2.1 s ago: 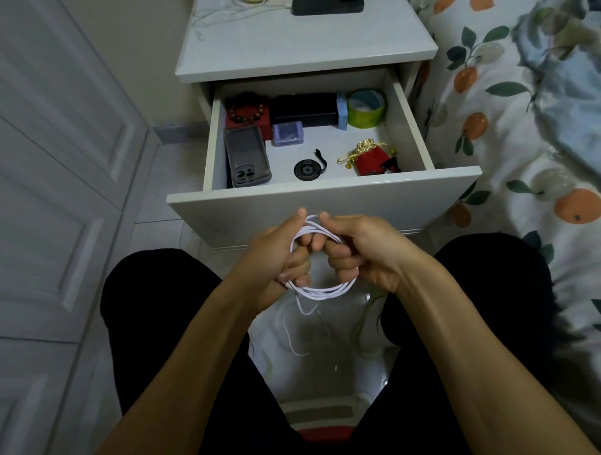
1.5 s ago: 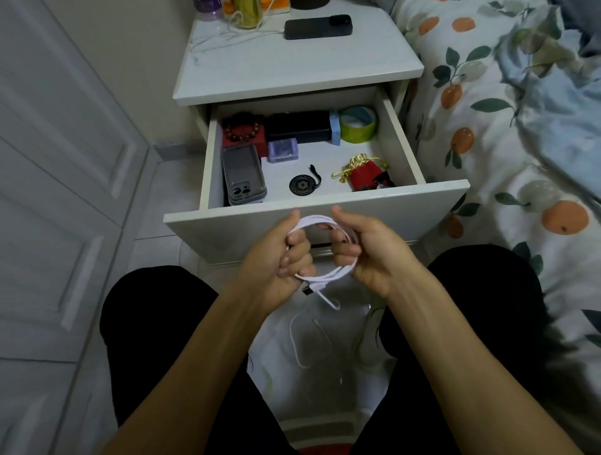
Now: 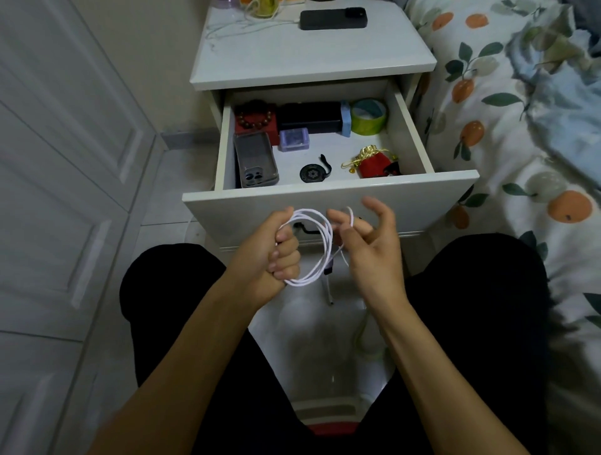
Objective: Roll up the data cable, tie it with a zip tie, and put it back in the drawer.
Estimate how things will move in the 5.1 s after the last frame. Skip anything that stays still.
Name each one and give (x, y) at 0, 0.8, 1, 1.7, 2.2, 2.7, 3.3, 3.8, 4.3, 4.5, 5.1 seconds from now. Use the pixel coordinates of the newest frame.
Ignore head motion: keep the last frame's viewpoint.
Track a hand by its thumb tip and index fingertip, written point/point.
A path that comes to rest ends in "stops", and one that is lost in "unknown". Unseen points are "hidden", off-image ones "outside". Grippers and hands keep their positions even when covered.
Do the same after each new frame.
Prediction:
white data cable: (305, 247) (327, 252) (332, 250) (287, 220) (322, 263) (318, 249) (296, 236) (296, 240) (325, 245) (310, 252) (311, 239)
left hand: (291, 211)/(279, 240) (317, 223)/(324, 236) (323, 222)/(333, 234) (293, 189)/(299, 223) (324, 219)/(324, 259) (319, 221)/(329, 251) (276, 204)/(288, 215) (287, 208)/(284, 232) (328, 234)/(337, 254) (317, 218)/(331, 232) (294, 204)/(302, 226)
right hand: (342, 224)/(351, 202) (338, 224)/(323, 218) (341, 219)/(327, 215) (330, 251)/(335, 269) (340, 222)/(339, 234) (360, 205)/(352, 220) (321, 268)/(317, 284) (354, 235)/(360, 248) (365, 223)/(353, 223) (348, 239)/(337, 229) (338, 239)/(338, 238)

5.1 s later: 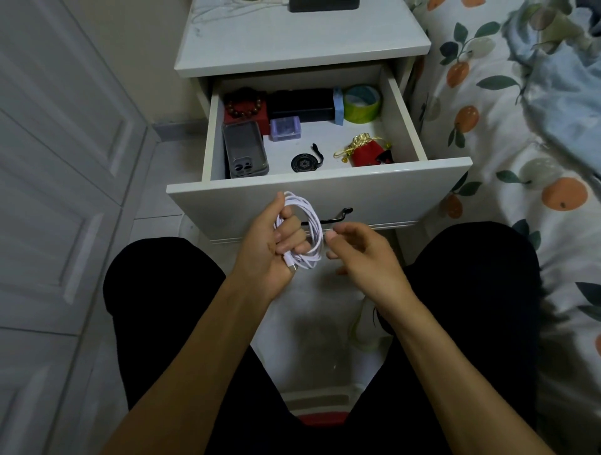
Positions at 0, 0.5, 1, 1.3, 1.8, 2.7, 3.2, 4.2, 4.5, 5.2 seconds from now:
white data cable: (299, 231) (308, 241) (317, 228) (319, 236) (313, 225) (312, 201) (310, 193) (307, 158) (311, 160) (287, 132)
left hand: (281, 195)/(288, 217) (299, 204)/(300, 231) (288, 189)/(288, 233) (304, 196)/(320, 219) (295, 188)/(309, 219) (318, 205)/(297, 172) (285, 199)/(289, 177) (292, 167)/(286, 146) (312, 172)/(300, 174) (280, 142)/(276, 146)
right hand: (326, 230)/(327, 229) (321, 218)/(309, 225) (333, 195)/(329, 209) (331, 187)/(347, 218) (334, 185)/(319, 210) (317, 208)/(312, 216) (314, 190)/(323, 185) (298, 164)/(316, 165) (330, 169)/(335, 162) (317, 142)/(321, 137)

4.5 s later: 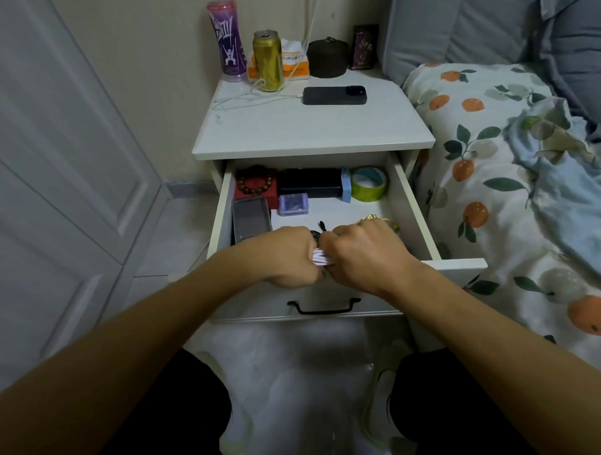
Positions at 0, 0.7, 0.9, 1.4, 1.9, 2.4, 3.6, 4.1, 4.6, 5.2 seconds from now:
white data cable: (319, 256) (295, 214) (296, 212) (308, 196) (302, 197) (299, 185) (291, 184) (303, 189) (312, 203) (310, 192)
black cable tie strap: (323, 226) (329, 234) (331, 235) (333, 202) (335, 202) (341, 196) (336, 199) (336, 202) (335, 216) (337, 208)
left hand: (319, 266)/(307, 271) (288, 223)/(284, 227) (292, 223)/(288, 230) (327, 201)/(332, 226) (325, 209)/(335, 222) (318, 191)/(321, 208) (325, 196)/(330, 190) (328, 199)/(329, 192) (330, 212)/(331, 204) (326, 203)/(331, 216)
right hand: (339, 266)/(343, 259) (324, 219)/(329, 216) (330, 220)/(334, 220) (334, 192)/(340, 194) (352, 197)/(343, 195) (360, 198)/(356, 190) (340, 210)/(342, 210) (346, 210)/(334, 202) (342, 215)/(330, 207) (350, 208)/(349, 206)

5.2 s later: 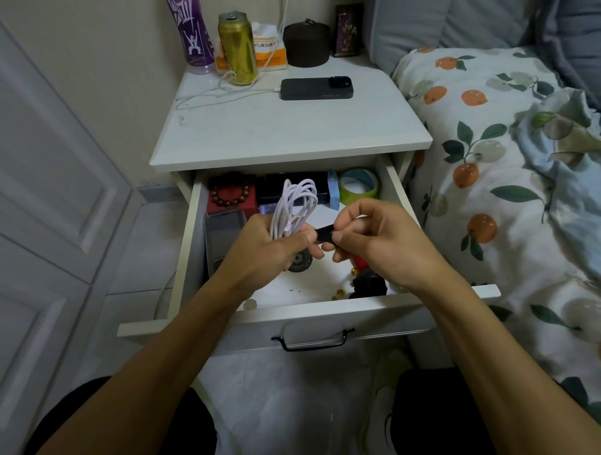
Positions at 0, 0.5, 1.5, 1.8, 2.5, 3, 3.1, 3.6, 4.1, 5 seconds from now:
white data cable: (289, 216) (274, 213) (290, 238) (286, 236) (299, 267) (301, 295) (299, 298) (299, 291) (298, 284) (289, 272)
black cable tie strap: (324, 234) (323, 236) (294, 262) (291, 274) (312, 283) (300, 296) (291, 297) (304, 286) (310, 277) (295, 285)
left hand: (310, 229)/(316, 244) (288, 229)/(293, 239) (297, 251)/(294, 250) (296, 246)/(290, 257) (301, 276)/(297, 278) (289, 296)/(289, 280) (282, 293)/(279, 277) (298, 303)/(298, 274) (303, 294)/(309, 266) (286, 280)/(289, 250)
right hand: (339, 234)/(337, 230) (356, 233)/(337, 228) (313, 250)/(307, 263) (307, 257)/(307, 269) (321, 255)/(312, 257) (309, 268)/(306, 278) (307, 261)/(299, 279) (293, 283)/(296, 273) (303, 265)/(307, 259) (297, 275)/(292, 257)

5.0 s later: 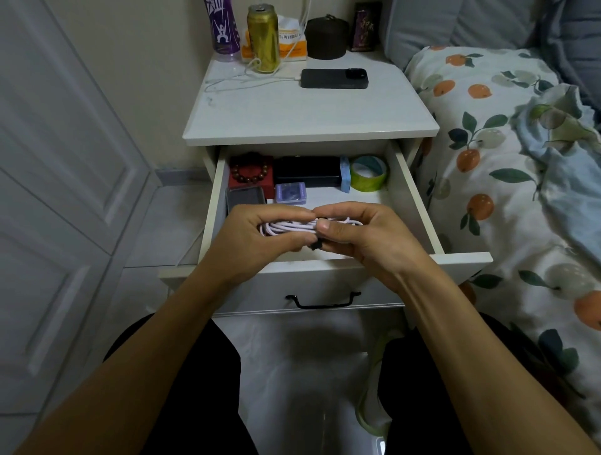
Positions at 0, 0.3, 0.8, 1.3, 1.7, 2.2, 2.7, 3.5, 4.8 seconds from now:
white data cable: (311, 226) (309, 221) (310, 232) (300, 212) (308, 236) (267, 281) (262, 328) (252, 330) (254, 339)
black cable tie strap: (316, 237) (317, 229) (318, 238) (302, 217) (315, 240) (272, 271) (274, 318) (266, 319) (265, 324)
left hand: (307, 233)/(311, 208) (303, 221)/(310, 204) (305, 225)/(311, 208) (286, 206)/(289, 194) (302, 232)/(304, 221) (255, 279)/(260, 263) (258, 322)/(263, 309) (255, 318)/(259, 303) (251, 329)/(262, 314)
right hand: (318, 227)/(314, 214) (314, 228)/(316, 205) (325, 217)/(320, 215) (315, 237)/(313, 193) (316, 245)/(320, 217) (276, 299)/(281, 250) (274, 342)/(280, 278) (269, 356)/(263, 339) (260, 351)/(268, 333)

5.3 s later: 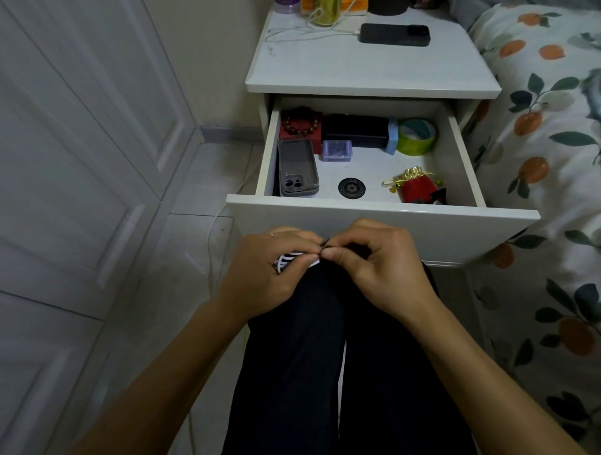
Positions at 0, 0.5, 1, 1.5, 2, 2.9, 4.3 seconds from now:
white data cable: (300, 259) (312, 246) (322, 251) (317, 249) (308, 248) (292, 248) (289, 253)
black cable tie strap: (323, 248) (322, 243) (329, 247) (318, 246) (308, 246) (305, 246) (304, 249)
left hand: (315, 252)/(322, 246) (323, 250)/(327, 236) (329, 246)/(329, 250) (308, 237)/(314, 241) (306, 234)/(306, 239) (300, 243)/(294, 239) (305, 255)/(304, 244)
right hand: (324, 249)/(324, 246) (322, 244)/(325, 238) (335, 249)/(320, 242) (329, 232)/(319, 233) (316, 235)/(305, 229) (312, 247)/(305, 241) (309, 246)/(307, 243)

